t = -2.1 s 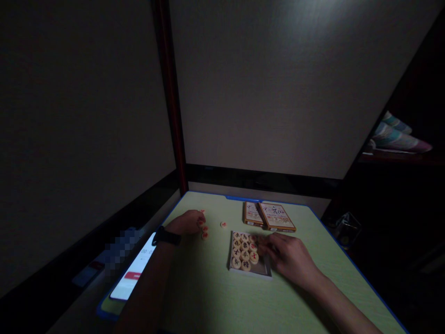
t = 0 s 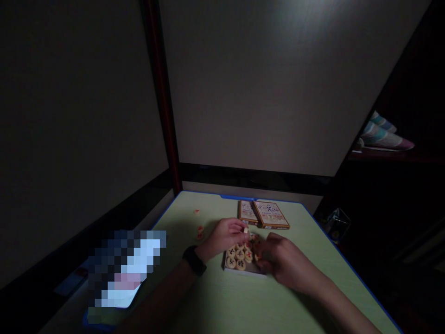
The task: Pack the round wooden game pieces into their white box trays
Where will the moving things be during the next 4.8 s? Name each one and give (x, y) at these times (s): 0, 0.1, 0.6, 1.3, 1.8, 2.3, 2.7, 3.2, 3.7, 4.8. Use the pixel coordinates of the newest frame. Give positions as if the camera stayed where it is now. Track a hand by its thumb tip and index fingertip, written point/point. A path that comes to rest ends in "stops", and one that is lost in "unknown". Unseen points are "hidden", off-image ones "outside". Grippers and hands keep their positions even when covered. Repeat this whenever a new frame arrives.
round wooden game piece: (246, 230) (246, 230) (247, 231) (247, 239) (254, 243) (258, 258) (258, 260) (257, 257) hidden hidden
left hand: (253, 239)/(247, 230) (253, 239)/(247, 231) (253, 242)/(248, 232) (250, 250)/(250, 234) (257, 253)/(255, 240) (250, 255)/(254, 255) (249, 254)/(253, 257) (249, 253)/(252, 255) (205, 209)/(208, 214) (217, 226)/(220, 225)
right hand: (264, 260)/(260, 260) (262, 262)/(259, 261) (260, 259)/(255, 256) (261, 252)/(253, 245) (258, 250)/(255, 250) (267, 258)/(254, 258) (264, 258)/(256, 261) (268, 259)/(259, 257) (261, 253)/(255, 246) (260, 247)/(257, 250)

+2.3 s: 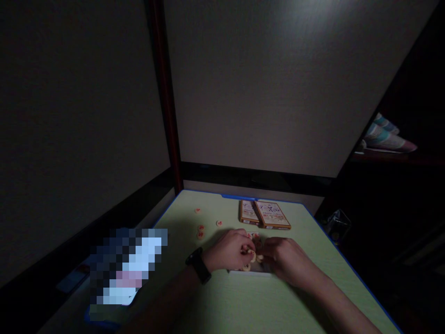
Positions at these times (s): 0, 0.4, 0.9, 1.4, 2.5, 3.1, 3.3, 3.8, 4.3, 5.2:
round wooden game piece: (219, 224) (219, 224) (219, 224) (219, 224) (220, 224) (245, 226) (255, 238) (262, 261) (255, 266) (254, 266)
round wooden game piece: (201, 227) (201, 227) (201, 227) hidden hidden (241, 226) (243, 228) (250, 235) (250, 236) (248, 238)
left hand: (251, 255)/(256, 255) (250, 254)/(254, 257) (250, 253)/(253, 255) (206, 208)/(209, 213) (218, 225)/(221, 225) (248, 234)/(244, 225) (262, 248)/(254, 236) (256, 247)/(249, 234) (256, 248)/(250, 235) (255, 251)/(252, 237)
right hand: (268, 258)/(255, 258) (266, 258)/(257, 261) (269, 259)/(260, 258) (263, 253)/(256, 246) (262, 247)/(258, 250) (259, 243)/(253, 233) (258, 246)/(253, 240) (262, 266)/(260, 269) (266, 268)/(267, 286) (263, 259)/(260, 270)

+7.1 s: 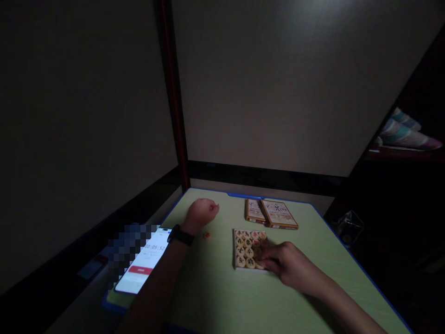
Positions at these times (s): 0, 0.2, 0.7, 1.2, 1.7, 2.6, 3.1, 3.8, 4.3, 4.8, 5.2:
round wooden game piece: (209, 209) (211, 209) (218, 209) (226, 210) (263, 242) (270, 263) (272, 266) (275, 262) stops
round wooden game piece: (207, 236) (207, 236) (207, 236) (207, 236) (207, 236) (207, 236) (208, 236) (245, 223) (264, 246) (269, 262) (268, 265)
left hand: (217, 205)/(214, 214) (204, 206)/(201, 203) (205, 211)/(205, 211) (226, 212)/(227, 210) (265, 244)/(260, 236) (227, 210)/(225, 215) (205, 242)/(209, 234) (243, 227)/(247, 223) (269, 258)/(268, 234) (236, 220)/(238, 222) (241, 228)/(242, 232)
right hand: (263, 263)/(265, 275) (263, 254)/(264, 264) (262, 253)/(257, 256) (263, 246)/(255, 244) (262, 245)/(254, 239) (272, 275)/(263, 271) (275, 275)/(265, 272) (265, 247)/(257, 233) (262, 253)/(255, 247) (271, 277)/(269, 271) (286, 217)/(286, 213)

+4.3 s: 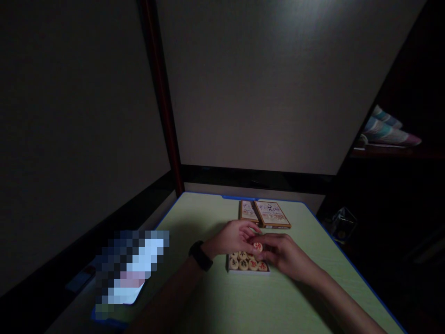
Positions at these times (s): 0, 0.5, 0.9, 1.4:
round wooden game piece: (257, 247) (263, 263) stops
left hand: (261, 259)/(261, 235) (230, 222)/(232, 225) (235, 230)/(237, 234) (239, 232)/(235, 236)
right hand: (255, 254)/(248, 249) (265, 278)/(262, 272) (278, 217)/(279, 213) (256, 223)/(265, 210)

